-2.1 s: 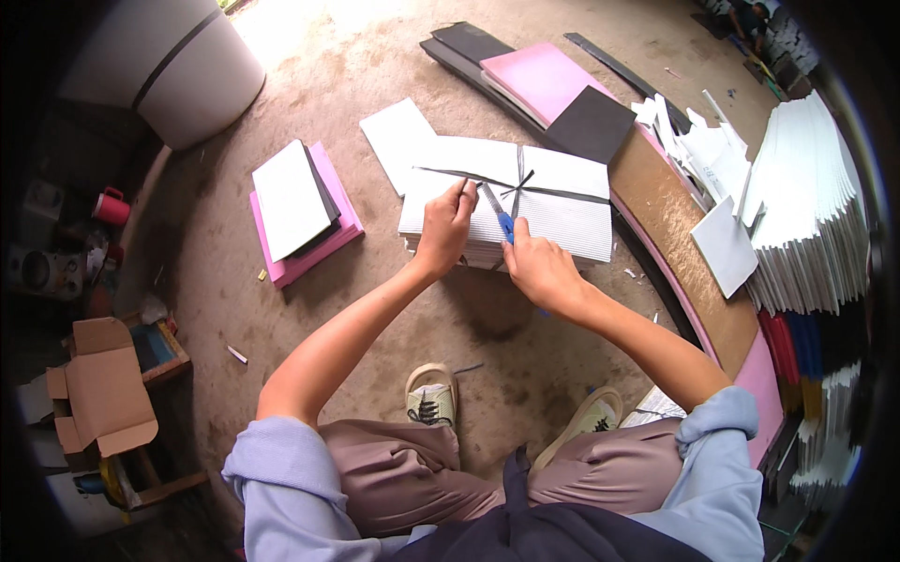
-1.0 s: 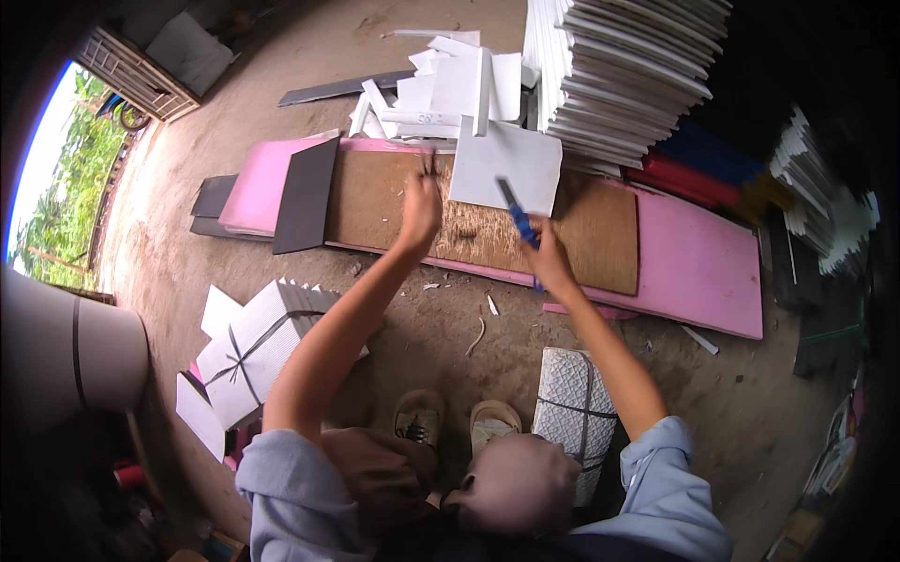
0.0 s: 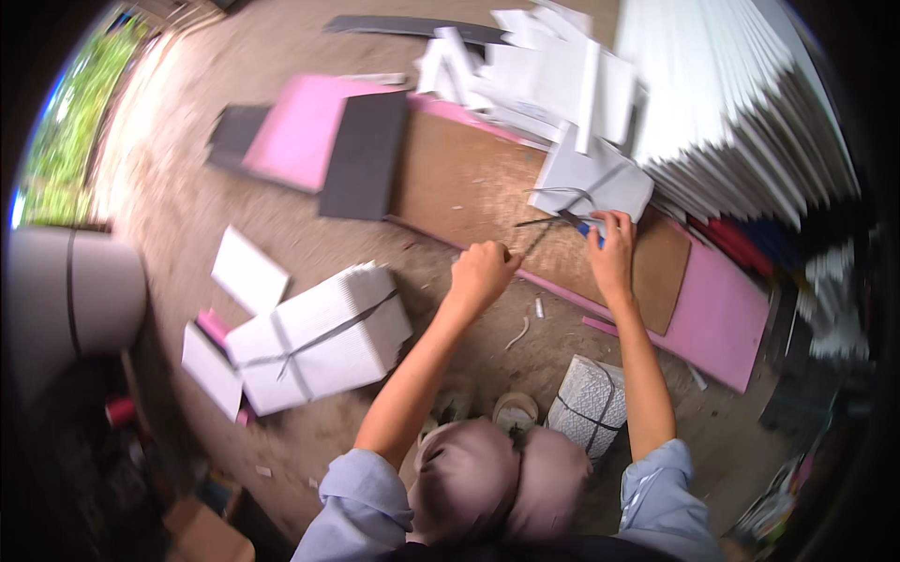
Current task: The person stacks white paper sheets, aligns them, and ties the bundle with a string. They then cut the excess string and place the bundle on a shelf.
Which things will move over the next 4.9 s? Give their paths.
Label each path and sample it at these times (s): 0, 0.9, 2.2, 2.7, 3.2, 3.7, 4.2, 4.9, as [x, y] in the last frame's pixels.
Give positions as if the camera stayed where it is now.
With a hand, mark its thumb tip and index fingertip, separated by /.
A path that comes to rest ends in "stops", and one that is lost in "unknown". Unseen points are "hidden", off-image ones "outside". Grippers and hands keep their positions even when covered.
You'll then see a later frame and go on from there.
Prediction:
blue utility knife: [585, 230] [602, 245] [602, 245] [602, 245] [602, 245] hidden hidden hidden
dark string offcut: [548, 225] [530, 228] [530, 228] [530, 228] [530, 228] hidden hidden hidden
left hand: [521, 256]/[503, 262] [295, 359]/[282, 346] unknown
right hand: [598, 227]/[599, 216] [327, 353]/[327, 329] unknown

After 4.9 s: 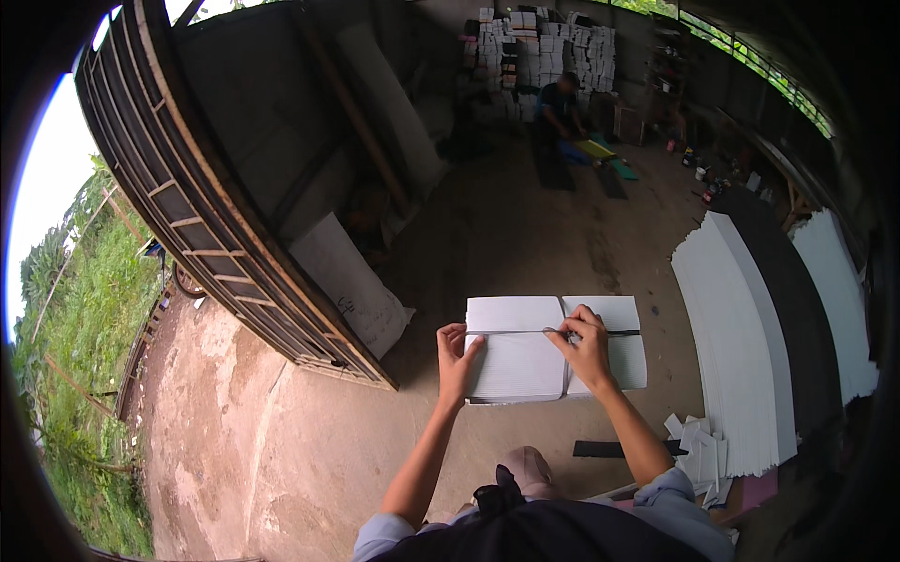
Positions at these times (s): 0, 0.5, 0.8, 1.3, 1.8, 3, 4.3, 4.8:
tied bundle of white sheets: [551, 347] [536, 244] [525, 201] [514, 162] [506, 123] [504, 83] [499, 54] [500, 59]
left hand: [482, 338]/[463, 328] [482, 205]/[463, 209] [476, 153]/[460, 155] [482, 110]/[477, 107] [484, 82]/[478, 84] [495, 59]/[485, 57] [486, 38]/[483, 35] [487, 40]/[488, 38]
right hand: [551, 335]/[564, 335] [523, 190]/[533, 192] [508, 142]/[515, 143] [494, 107]/[500, 107] [492, 86]/[498, 87] [498, 55]/[497, 56] [492, 36]/[492, 35] [494, 40]/[494, 39]

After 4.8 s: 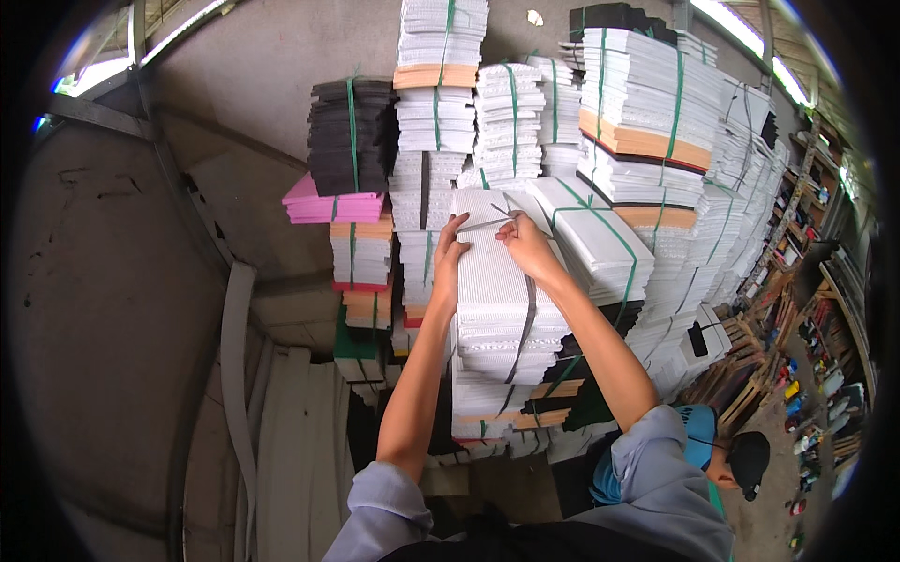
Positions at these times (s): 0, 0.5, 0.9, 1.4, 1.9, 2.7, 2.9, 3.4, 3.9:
tied bundle of white sheets: [506, 267] [510, 281] [508, 271] [503, 271] [516, 289] [516, 289] [516, 289] hidden hidden
long white foam strips: [323, 450] [323, 450] [323, 450] [323, 450] [323, 450] [323, 450] [323, 450] [323, 450] [337, 522]
left hand: [465, 246]/[469, 217] [473, 260]/[472, 229] [470, 242]/[479, 217] [482, 247]/[466, 223] [352, 414]/[350, 400] outside outside [364, 561]/outside outside
right hand: [507, 237]/[503, 222] [504, 276]/[508, 255] [501, 253]/[501, 241] [501, 252]/[502, 242] [389, 420]/[383, 419] [370, 491]/[374, 493] [347, 496]/[351, 499] [342, 479]/[346, 480] [331, 477]/[339, 475]

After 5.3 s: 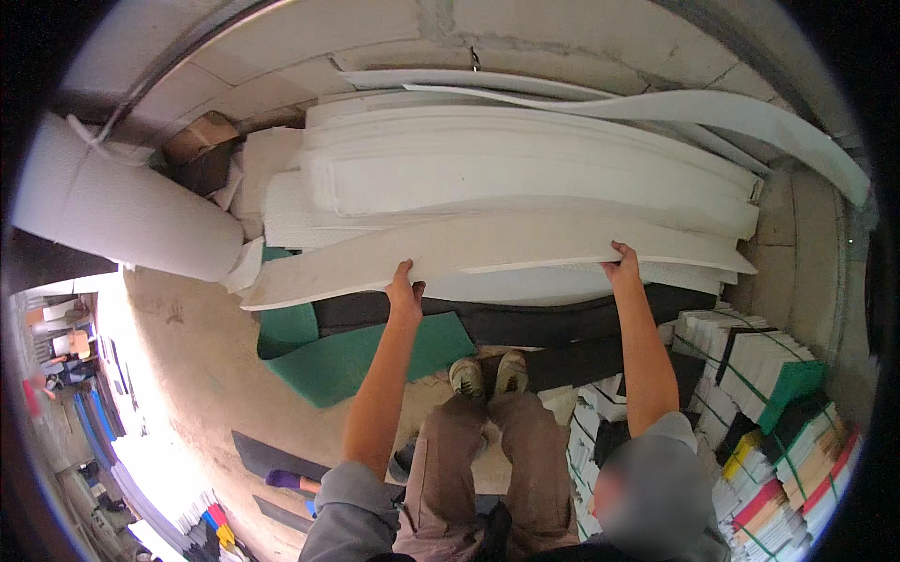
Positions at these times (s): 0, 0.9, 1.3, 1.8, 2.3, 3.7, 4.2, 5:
long white foam strips: [506, 246] [115, 340] [81, 478] [101, 507] [111, 510] [98, 447] [85, 431] [94, 394]
left hand: [411, 258]/[404, 260] [107, 451]/[125, 419] [109, 520]/[116, 507] [135, 542]/[137, 531] [135, 544]/[139, 534] [93, 448]/[94, 445] [85, 443]/[90, 440] [94, 407]/[99, 405]
right hand: [616, 239]/[613, 238] [424, 195]/[414, 189] [82, 442]/[91, 412] [83, 475]/[87, 467] [87, 471]/[93, 465] [83, 401]/[84, 400] [75, 402]/[77, 401] [83, 366]/[86, 367]

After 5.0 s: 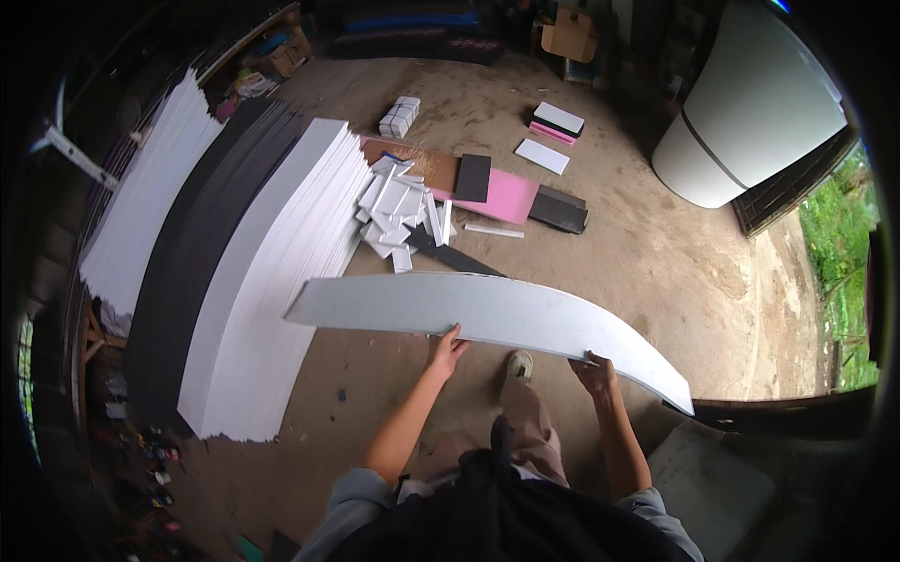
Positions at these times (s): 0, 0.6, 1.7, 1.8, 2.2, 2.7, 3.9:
long white foam strips: [499, 312] [495, 230] [480, 249] stops
left hand: [459, 322]/[459, 325] [472, 224]/[469, 227] [468, 218]/[459, 218] [475, 209]/[472, 208] [506, 221]/[503, 217] [616, 232]/[612, 237] [594, 148]/[580, 157]
right hand: [590, 348]/[583, 342] [561, 269]/[561, 268] [527, 237]/[524, 239] [529, 232]/[525, 232] [615, 257]/[609, 251] [707, 322]/[704, 317] [629, 111]/[625, 113]

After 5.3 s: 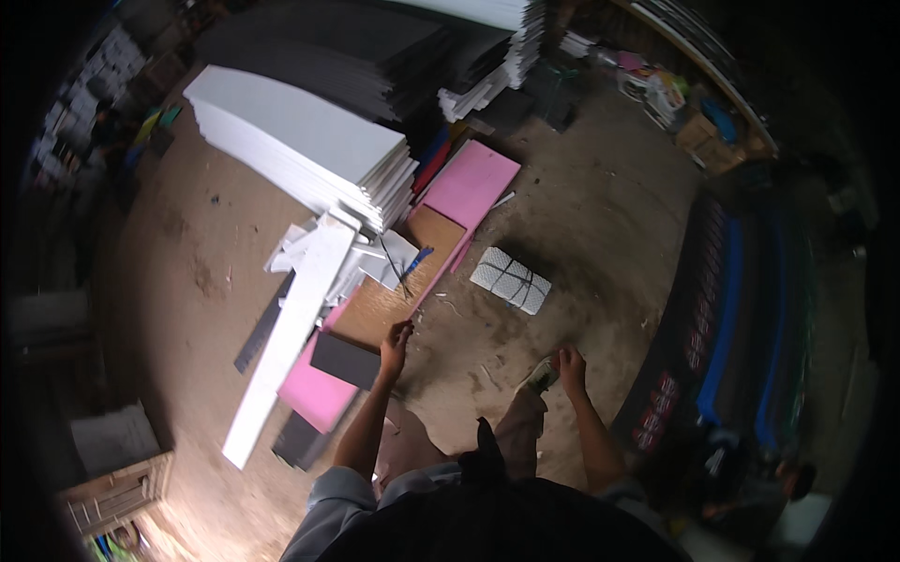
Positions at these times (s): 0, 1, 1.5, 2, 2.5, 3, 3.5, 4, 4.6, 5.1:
dark string offcut: [392, 263] [392, 263] [392, 263] [392, 263] [392, 263] [392, 263] [392, 263] [392, 263] [392, 268] [368, 303]
small tied textured white bundle: [510, 280] [510, 280] [509, 289] [484, 354] [469, 351] stops
white square foam piece: [390, 259] [390, 259] [390, 259] [390, 259] [390, 259] [390, 259] [390, 259] [390, 259] [390, 262] [369, 292]
left hand: [407, 328]/[409, 323] [507, 303]/[496, 302] [502, 293]/[491, 306] [485, 360]/[472, 375] [424, 382]/[410, 387] [390, 341]/[385, 343] [392, 293]/[374, 296] [387, 286]/[370, 287] [399, 268]/[368, 282] [367, 301]/[340, 315]
right hand: [561, 350]/[556, 350] [532, 268]/[533, 267] [505, 284]/[512, 268] [486, 346]/[479, 330] [435, 317]/[433, 318] [417, 256]/[415, 258] [419, 270]/[413, 263] [419, 259]/[413, 257] [418, 254]/[413, 242] [397, 256]/[392, 251]

